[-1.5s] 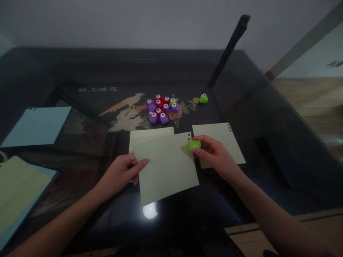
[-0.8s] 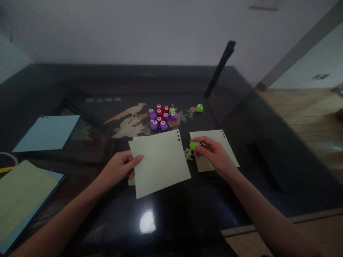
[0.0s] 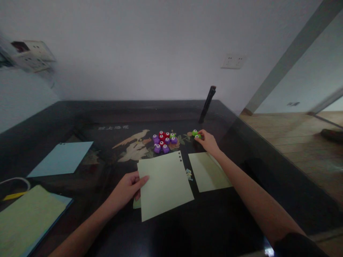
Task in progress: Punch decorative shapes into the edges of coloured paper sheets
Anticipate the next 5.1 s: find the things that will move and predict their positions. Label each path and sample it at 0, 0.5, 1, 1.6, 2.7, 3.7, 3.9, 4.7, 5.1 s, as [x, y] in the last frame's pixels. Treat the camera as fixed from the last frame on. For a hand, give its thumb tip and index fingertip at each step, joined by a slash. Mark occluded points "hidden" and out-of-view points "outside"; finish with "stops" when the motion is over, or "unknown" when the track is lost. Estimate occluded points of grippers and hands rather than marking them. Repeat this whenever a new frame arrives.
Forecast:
green craft punch: [198, 136] [196, 135] [189, 134] stops
green craft punch: [195, 133] [194, 132] [188, 132] stops
pale green paper sheet: [164, 183] [165, 185] [165, 187] [166, 186] [182, 175] [213, 169] stops
left hand: [152, 177]/[145, 186] [153, 178]/[145, 187] [153, 179]/[145, 188] [153, 180]/[146, 189] [163, 172]/[161, 181] [192, 156]/[194, 153] stops
right hand: [196, 139]/[198, 136] [194, 138]/[196, 129] [188, 138]/[186, 129] [189, 138]/[186, 128] [197, 165]/[201, 165] [222, 162]/[223, 159] stops

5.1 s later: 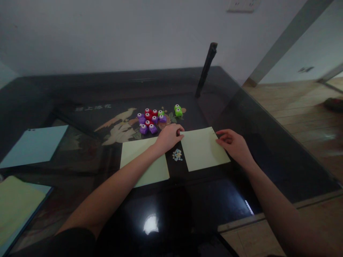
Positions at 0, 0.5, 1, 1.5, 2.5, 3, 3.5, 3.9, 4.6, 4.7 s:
pale green paper sheet: [204, 148] [204, 149] [204, 149] [204, 150] [203, 151] [203, 150] [198, 153] stops
left hand: [182, 135]/[184, 133] [182, 136]/[184, 134] [182, 136]/[184, 133] [181, 136]/[184, 134] [182, 137]/[184, 134] [183, 137]/[184, 134] [183, 137]/[185, 134] [186, 132]/[187, 126] [133, 155]/[130, 139] [134, 156]/[131, 140]
right hand: [216, 140]/[216, 135] [217, 141]/[216, 136] [217, 141]/[216, 137] [217, 141]/[215, 140] [227, 163]/[226, 157] [228, 162]/[226, 158] [228, 163]/[226, 160] [229, 159]/[227, 155] [160, 151]/[158, 134] [161, 151]/[159, 135]

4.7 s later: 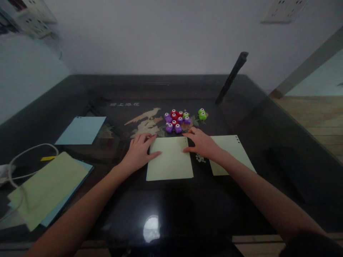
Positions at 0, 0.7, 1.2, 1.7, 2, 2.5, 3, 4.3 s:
purple craft punch: [169, 128] [169, 128] [169, 128] [169, 128] [169, 128] [169, 128] [169, 128] [198, 128]
pale green paper sheet: [170, 158] [169, 158] [174, 156] [176, 155] [176, 156] [174, 157] [172, 157] [173, 160]
left hand: [159, 151]/[158, 136] [155, 146]/[153, 141] [157, 142]/[155, 142] [164, 150]/[160, 156] [162, 150]/[160, 157] [162, 151]/[156, 159] [161, 152]/[156, 159] [163, 155]/[157, 161]
right hand: [184, 150]/[182, 135] [185, 146]/[184, 139] [189, 144]/[193, 144] [191, 144]/[196, 145] [190, 144]/[193, 145] [195, 125]/[195, 135] [171, 127]/[171, 124] [204, 126]/[200, 123]

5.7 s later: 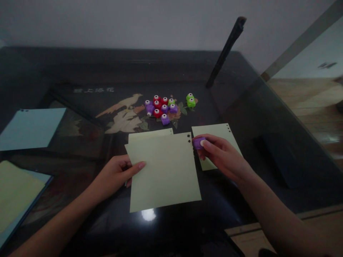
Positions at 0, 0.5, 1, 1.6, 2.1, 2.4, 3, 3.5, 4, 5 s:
purple craft punch: [199, 143] [198, 146] [192, 148] stops
left hand: [145, 165]/[136, 177] [146, 165]/[135, 178] [146, 167]/[135, 178] [147, 168]/[138, 183] [148, 168]/[137, 185] [148, 168]/[137, 185] [148, 168]/[137, 184] [148, 168]/[137, 185] [149, 169]/[136, 187] [151, 170]/[136, 190]
right hand: [201, 142]/[194, 141] [197, 146]/[192, 142] [190, 152]/[188, 145] [189, 152]/[188, 144] [188, 153]/[188, 146] stops

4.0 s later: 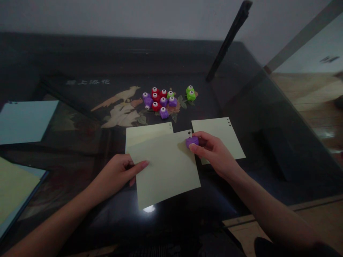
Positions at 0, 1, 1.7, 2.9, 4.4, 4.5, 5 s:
purple craft punch: [192, 143] [192, 142] [193, 142] [192, 139] [202, 103] [197, 102] [194, 102]
pale green paper sheet: [165, 166] [167, 166] [166, 164] [167, 160] [153, 146] [154, 147] [156, 149]
left hand: [147, 163]/[135, 181] [149, 164]/[135, 184] [150, 163]/[141, 175] [149, 160]/[142, 170] [135, 145]/[135, 151] [135, 144]/[135, 151] [137, 146]/[136, 153]
right hand: [188, 147]/[188, 141] [188, 145]/[189, 142] [188, 143]/[189, 140] [189, 140]/[189, 136] [200, 101]/[201, 102] [195, 100]/[198, 101] [191, 102]/[195, 101]

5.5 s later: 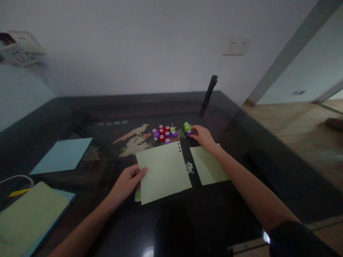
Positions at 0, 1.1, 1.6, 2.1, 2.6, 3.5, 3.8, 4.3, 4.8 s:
pale green paper sheet: [163, 171] [165, 173] [168, 173] [186, 168] [218, 155] [214, 163] stops
left hand: [150, 169]/[147, 177] [150, 170]/[148, 178] [150, 170]/[146, 179] [164, 170]/[158, 181] [199, 143]/[197, 144] [192, 151]/[195, 148] stops
right hand: [190, 136]/[190, 132] [189, 143]/[190, 147] [184, 162]/[190, 168] [200, 157]/[202, 155] [229, 149]/[231, 147] [224, 153]/[223, 150] stops

